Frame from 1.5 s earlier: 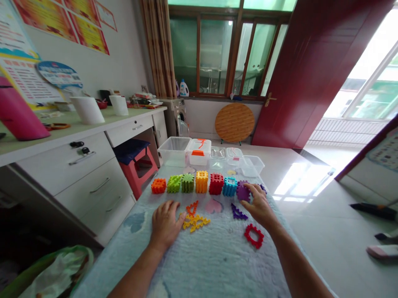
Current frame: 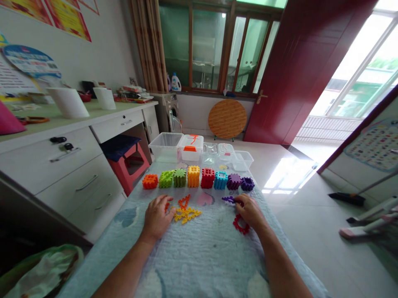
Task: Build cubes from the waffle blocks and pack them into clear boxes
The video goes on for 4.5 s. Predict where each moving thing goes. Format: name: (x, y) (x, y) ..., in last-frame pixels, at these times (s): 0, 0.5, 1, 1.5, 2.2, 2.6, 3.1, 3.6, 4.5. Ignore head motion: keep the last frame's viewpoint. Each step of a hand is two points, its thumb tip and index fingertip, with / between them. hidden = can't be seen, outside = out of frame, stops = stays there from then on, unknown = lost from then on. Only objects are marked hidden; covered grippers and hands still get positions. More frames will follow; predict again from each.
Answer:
purple triangle waffle piece: (230, 199) (248, 187) (250, 179) stops
red square waffle frame: (241, 224) (241, 224) (241, 224) (241, 224) (242, 224) (242, 223) (225, 207) (225, 209) (211, 171)
right hand: (238, 204)/(233, 204) (247, 189)/(249, 189) (250, 184)/(255, 186) (246, 187)/(250, 187) (241, 212)/(244, 214) (245, 217)/(244, 216) (224, 209)/(226, 208) (225, 215)/(223, 206) (211, 177)/(206, 167)

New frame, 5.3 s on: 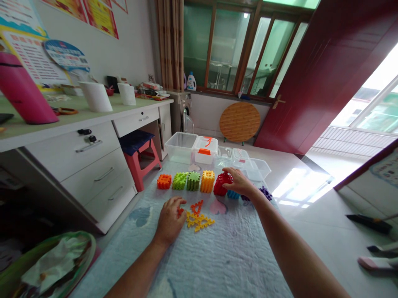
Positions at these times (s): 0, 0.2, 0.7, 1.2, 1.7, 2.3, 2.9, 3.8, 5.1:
yellow triangle waffle piece: hidden hidden hidden (202, 224) (212, 216) (216, 213) (210, 216) (213, 214) (216, 214)
yellow triangle waffle piece: (192, 219) (192, 219) (192, 219) (192, 219) (195, 225) (202, 217) (204, 217) (206, 221) (215, 217)
left hand: (183, 211)/(186, 203) (183, 211)/(186, 203) (180, 210)/(184, 202) (182, 212)/(189, 204) (200, 234)/(199, 218) (199, 219)/(201, 218) (202, 223)/(205, 211) (195, 216)/(197, 218) (196, 217)/(197, 218)
right hand: (225, 185)/(221, 171) (225, 184)/(221, 171) (224, 186)/(222, 170) (210, 229)/(202, 220) (219, 214)/(215, 216) (216, 219)/(213, 212) (210, 222)/(208, 216) (216, 228)/(215, 227) (226, 218)/(221, 214)

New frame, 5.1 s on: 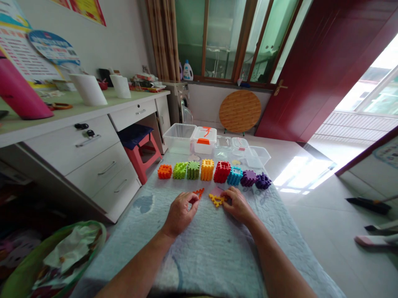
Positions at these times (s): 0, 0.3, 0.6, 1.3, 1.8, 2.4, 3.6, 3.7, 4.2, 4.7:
yellow triangle waffle piece: (217, 199) (218, 199) (218, 199) (217, 200) (218, 202) (212, 188) (208, 161) stops
yellow triangle waffle piece: (216, 203) (217, 202) (217, 201) (217, 203) (218, 205) (211, 190) (208, 163) stops
right hand: (226, 203)/(221, 199) (227, 202)/(222, 200) (229, 202)/(224, 200) (228, 201)/(224, 201) (228, 201)/(224, 202) (233, 197)/(227, 194) stops

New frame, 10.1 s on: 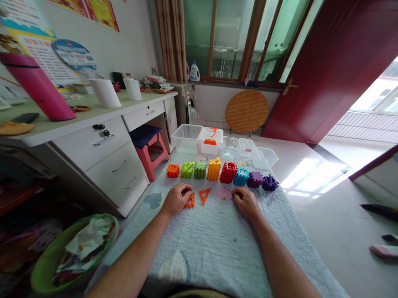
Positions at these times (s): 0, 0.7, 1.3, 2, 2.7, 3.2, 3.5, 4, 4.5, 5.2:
orange triangle waffle piece: (204, 195) (204, 195) (204, 195) (204, 195) (204, 195) (204, 195) (204, 195) (214, 195) (210, 200) (210, 200)
orange triangle waffle piece: (190, 201) (190, 201) (190, 201) (190, 201) (189, 201) (188, 193) (188, 193) (189, 193) (190, 193) (193, 191)
left hand: (190, 193)/(192, 192) (190, 193)/(192, 192) (189, 193)/(192, 192) (190, 193)/(192, 191) (192, 210)/(193, 189) (190, 198)/(190, 188) (202, 203)/(202, 191) (209, 198)/(216, 194) (190, 196)/(191, 182) (189, 196)/(196, 183)

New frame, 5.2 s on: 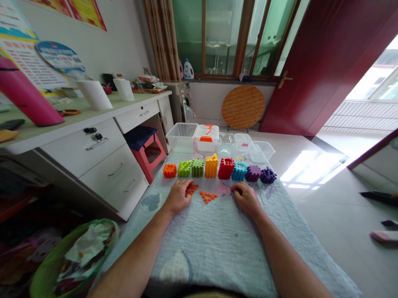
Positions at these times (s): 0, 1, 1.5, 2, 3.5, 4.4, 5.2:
orange triangle waffle piece: (208, 197) (208, 197) (208, 199) (187, 190) (170, 167) stops
orange triangle waffle piece: (192, 190) (207, 196) (208, 196) (186, 187) (170, 165) stops
left hand: (188, 195)/(195, 182) (204, 202)/(216, 191) (200, 198)/(205, 197) (179, 194)/(186, 187) (188, 192)/(193, 192) (191, 193)/(194, 193) (191, 193)/(194, 195)
right hand: (237, 192)/(231, 192) (236, 191)/(232, 192) (237, 191)/(231, 192) (236, 191)/(231, 192) (236, 190)/(231, 191) (236, 190)/(231, 191) (244, 180)/(238, 180)

